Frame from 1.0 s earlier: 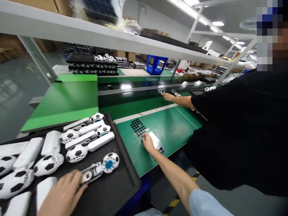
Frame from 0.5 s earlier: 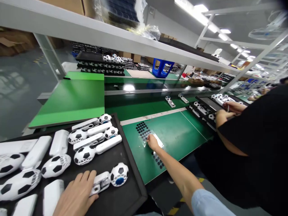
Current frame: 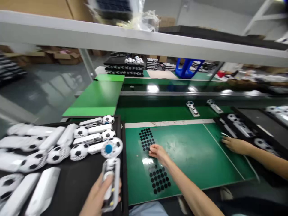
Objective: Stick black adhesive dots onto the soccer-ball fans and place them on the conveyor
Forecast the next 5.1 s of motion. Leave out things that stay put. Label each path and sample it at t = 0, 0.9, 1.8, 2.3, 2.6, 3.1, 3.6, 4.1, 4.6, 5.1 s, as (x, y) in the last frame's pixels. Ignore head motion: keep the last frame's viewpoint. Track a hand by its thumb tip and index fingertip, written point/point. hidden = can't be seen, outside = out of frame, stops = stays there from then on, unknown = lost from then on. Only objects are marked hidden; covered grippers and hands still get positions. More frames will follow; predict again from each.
soccer-ball fan: (65, 198) (99, 184) (91, 180) (97, 167) (132, 145) (167, 109) (170, 116) stops
soccer-ball fan: (89, 150) (89, 150) (89, 150) (89, 150) (89, 150) (91, 149) (102, 161) (119, 179) (128, 187) (129, 184)
right hand: (147, 144)/(148, 148) (129, 179)/(126, 184) (138, 182)/(121, 177) (132, 187)/(139, 163) (140, 167)/(142, 155) (164, 119)/(163, 118) (144, 143)/(144, 141) (141, 144)/(144, 147) (137, 186)/(134, 189) (137, 186)/(135, 192)

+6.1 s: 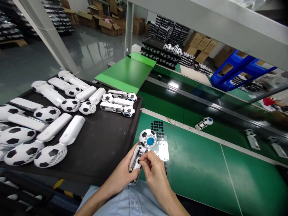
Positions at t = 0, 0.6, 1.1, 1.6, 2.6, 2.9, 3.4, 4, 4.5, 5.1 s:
soccer-ball fan: (141, 156) (142, 149) (149, 139) (176, 113) (195, 113) (195, 113) (195, 113) (195, 113) (195, 113) hidden
soccer-ball fan: (117, 109) (117, 109) (117, 109) (117, 106) (143, 146) (146, 143) (147, 144) (149, 141) (150, 137) (152, 131)
left hand: (137, 168)/(138, 143) (138, 153)/(138, 141) (138, 148)/(137, 140) (132, 115)/(132, 109) (144, 151)/(143, 140) (147, 150)/(145, 142) (143, 155)/(142, 136) (145, 152)/(143, 133) (144, 143)/(142, 132) (145, 139)/(143, 136)
right hand: (144, 161)/(140, 164) (148, 163)/(137, 153) (145, 164)/(145, 148) (168, 126)/(168, 123) (155, 138)/(155, 139) (149, 146)/(148, 148) (147, 148)/(143, 152) (148, 148)/(142, 149) (154, 154)/(145, 142) (142, 154)/(152, 140)

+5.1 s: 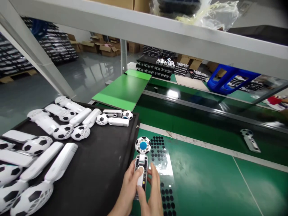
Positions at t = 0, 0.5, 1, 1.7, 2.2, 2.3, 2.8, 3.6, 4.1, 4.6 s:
soccer-ball fan: (142, 165) (177, 124) (189, 129) (189, 129) (189, 129) (189, 129) (189, 129) hidden hidden hidden
soccer-ball fan: (112, 121) (113, 119) (122, 117) (141, 168) (141, 170) (141, 171) (141, 170) (148, 140) (183, 124) (183, 124)
soccer-ball fan: (118, 113) (118, 113) (118, 113) (118, 113) (118, 113) (118, 113) (118, 113) (118, 113) (121, 113) (150, 152)
left hand: (143, 164)/(142, 159) (115, 120)/(116, 125) (125, 122)/(122, 118) (143, 173)/(141, 159) (143, 178)/(141, 157) (143, 178)/(141, 157) (142, 177)/(140, 155) (148, 142)/(149, 137) (119, 115)/(118, 113) (153, 161)/(150, 155)
right hand: (140, 184)/(151, 164) (176, 128)/(177, 127) (161, 159)/(158, 157) (157, 161)/(156, 163) (146, 173)/(143, 177) (146, 173)/(142, 177) (146, 173)/(140, 176) (152, 152)/(152, 145) (172, 139)/(170, 140) (163, 158)/(161, 157)

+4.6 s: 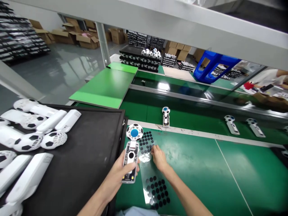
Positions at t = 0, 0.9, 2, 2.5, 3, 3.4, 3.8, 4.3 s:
soccer-ball fan: (132, 153) (125, 159) (136, 120) stops
soccer-ball fan: (62, 130) (62, 130) (68, 130) (112, 155) (122, 161) stops
left hand: (138, 161)/(136, 154) (134, 159)/(133, 152) (72, 128)/(67, 129) (112, 159)/(117, 157) (122, 176)/(122, 159) (122, 178)/(122, 160) (123, 177)/(122, 161) (118, 168)/(121, 158)
right hand: (153, 152)/(151, 152) (142, 163)/(144, 167) unknown

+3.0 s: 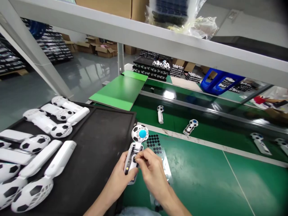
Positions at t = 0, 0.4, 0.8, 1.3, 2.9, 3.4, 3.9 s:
soccer-ball fan: (135, 154) (135, 154) (135, 156) (133, 155) (184, 123) stops
soccer-ball fan: (46, 176) (46, 176) (46, 176) (46, 176) hidden (125, 157) (135, 158)
left hand: (136, 166)/(136, 153) (136, 167)/(135, 153) (136, 167)/(135, 154) (134, 158)/(134, 152) unknown
right hand: (140, 158)/(135, 163) (139, 158)/(135, 164) (139, 159)/(134, 164) (143, 170)/(130, 159) (151, 159)/(149, 157) (150, 156)/(151, 158) (139, 162)/(134, 166)

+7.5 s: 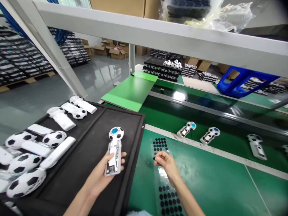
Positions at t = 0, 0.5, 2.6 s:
soccer-ball fan: (115, 151) (132, 159) (142, 149)
left hand: (118, 153)/(119, 147) (135, 170)/(135, 155) (144, 151)/(147, 150)

